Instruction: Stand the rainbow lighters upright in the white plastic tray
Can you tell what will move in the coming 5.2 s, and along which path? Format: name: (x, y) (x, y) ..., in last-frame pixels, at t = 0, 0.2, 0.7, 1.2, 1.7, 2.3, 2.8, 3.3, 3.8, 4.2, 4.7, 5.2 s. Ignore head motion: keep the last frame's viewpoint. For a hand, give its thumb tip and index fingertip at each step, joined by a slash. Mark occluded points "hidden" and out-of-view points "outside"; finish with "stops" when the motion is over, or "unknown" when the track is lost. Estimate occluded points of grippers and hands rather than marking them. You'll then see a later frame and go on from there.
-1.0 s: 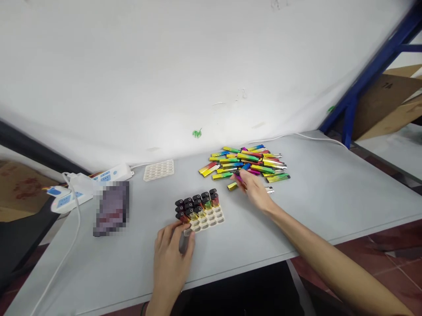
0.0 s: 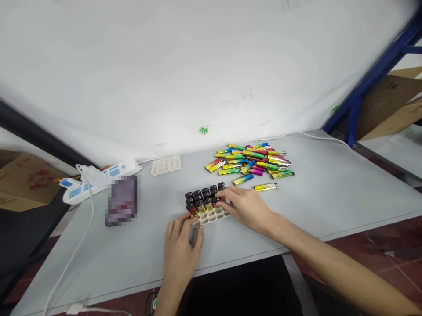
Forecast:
red and gold lighter: hidden hidden hidden hidden hidden hidden hidden hidden hidden hidden (274, 161) (261, 168)
right hand: (218, 205)/(217, 199) (227, 180)/(226, 177) (247, 166)/(249, 162) (237, 172)/(239, 163) (250, 167)/(254, 162) (263, 162)/(258, 156) (261, 166)/(261, 160) (275, 156)/(271, 153) (268, 157)/(269, 156) (264, 159)/(264, 160) (275, 149)/(272, 153) (262, 157)/(253, 163)

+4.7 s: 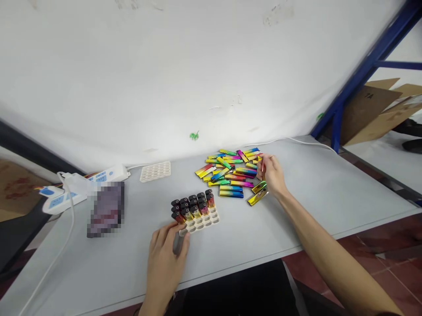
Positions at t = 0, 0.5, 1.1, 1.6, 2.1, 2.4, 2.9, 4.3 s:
red and gold lighter: (263, 167) (249, 174) (252, 180) (252, 180) (243, 181) (220, 201) (213, 205) (212, 205)
right hand: (263, 155)/(261, 159) (250, 164)/(242, 169) (249, 168)/(252, 185) (251, 166)/(252, 185) (238, 181)/(238, 184) (222, 202)/(223, 196) (214, 209)/(218, 201) (226, 166)/(234, 170)

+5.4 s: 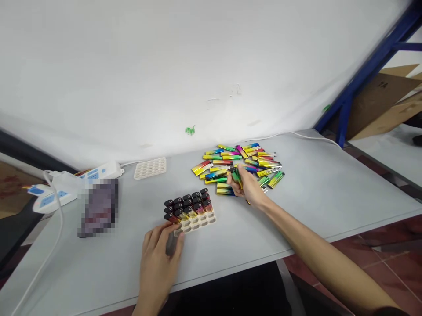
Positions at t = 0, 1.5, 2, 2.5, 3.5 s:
green and gold lighter: (236, 176) (246, 171) (227, 197) (184, 228) (177, 227)
left hand: (180, 235)/(179, 227) (180, 235)/(179, 228) (180, 235)/(180, 232) (178, 238)/(175, 238) (176, 236)/(175, 233)
right hand: (236, 165)/(232, 182) (249, 158)/(239, 174) (223, 199)/(227, 192) (176, 237)/(180, 228) (176, 235)/(180, 228)

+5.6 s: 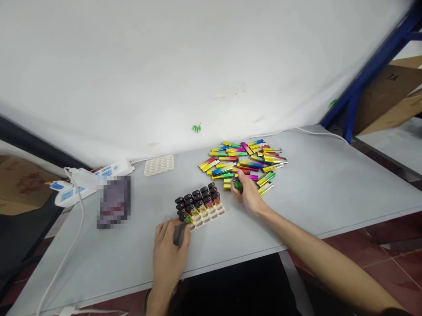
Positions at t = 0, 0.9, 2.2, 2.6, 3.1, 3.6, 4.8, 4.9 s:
green and gold lighter: (237, 184) (206, 214) (193, 216) stops
blue and gold lighter: (230, 187) (230, 187) (239, 190) (243, 175) (245, 185) (245, 188) (205, 210) (204, 211)
right hand: (237, 171)/(240, 194) (209, 220)/(209, 210) (244, 193)/(245, 191) (242, 173)/(246, 177) (241, 174)/(246, 193) (243, 174)/(247, 197) (203, 215)/(203, 207) (205, 214)/(205, 210)

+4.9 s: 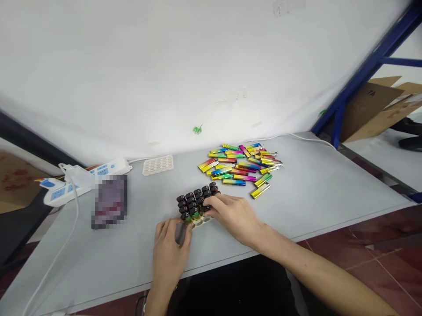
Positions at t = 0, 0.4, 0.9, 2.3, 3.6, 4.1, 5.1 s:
blue and gold lighter: (234, 182) (239, 180) (245, 177) (241, 182) (213, 205) stops
right hand: (207, 211)/(207, 207) (230, 183)/(231, 186) (242, 179)/(243, 177) (239, 168)/(242, 190) (213, 208)/(213, 202) (219, 207)/(221, 205) (243, 171)/(243, 168)

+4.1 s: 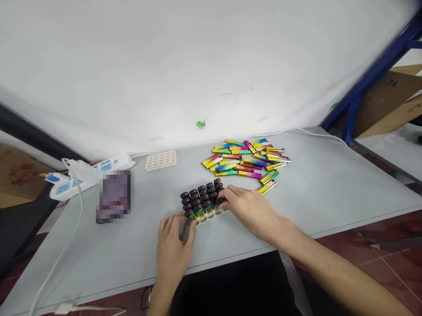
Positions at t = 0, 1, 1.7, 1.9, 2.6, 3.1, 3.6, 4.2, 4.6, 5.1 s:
silver and gold lighter: hidden hidden hidden hidden hidden (278, 159) (278, 160) (284, 162) (305, 157) (246, 172)
right hand: (223, 205)/(225, 203) (248, 168)/(247, 164) (241, 172)/(240, 169) (238, 176)/(235, 164) (255, 162)/(255, 159) (292, 159)/(288, 154) (293, 159)/(287, 156) (293, 165)/(291, 160) (320, 147)/(309, 150) (243, 161)/(243, 167)

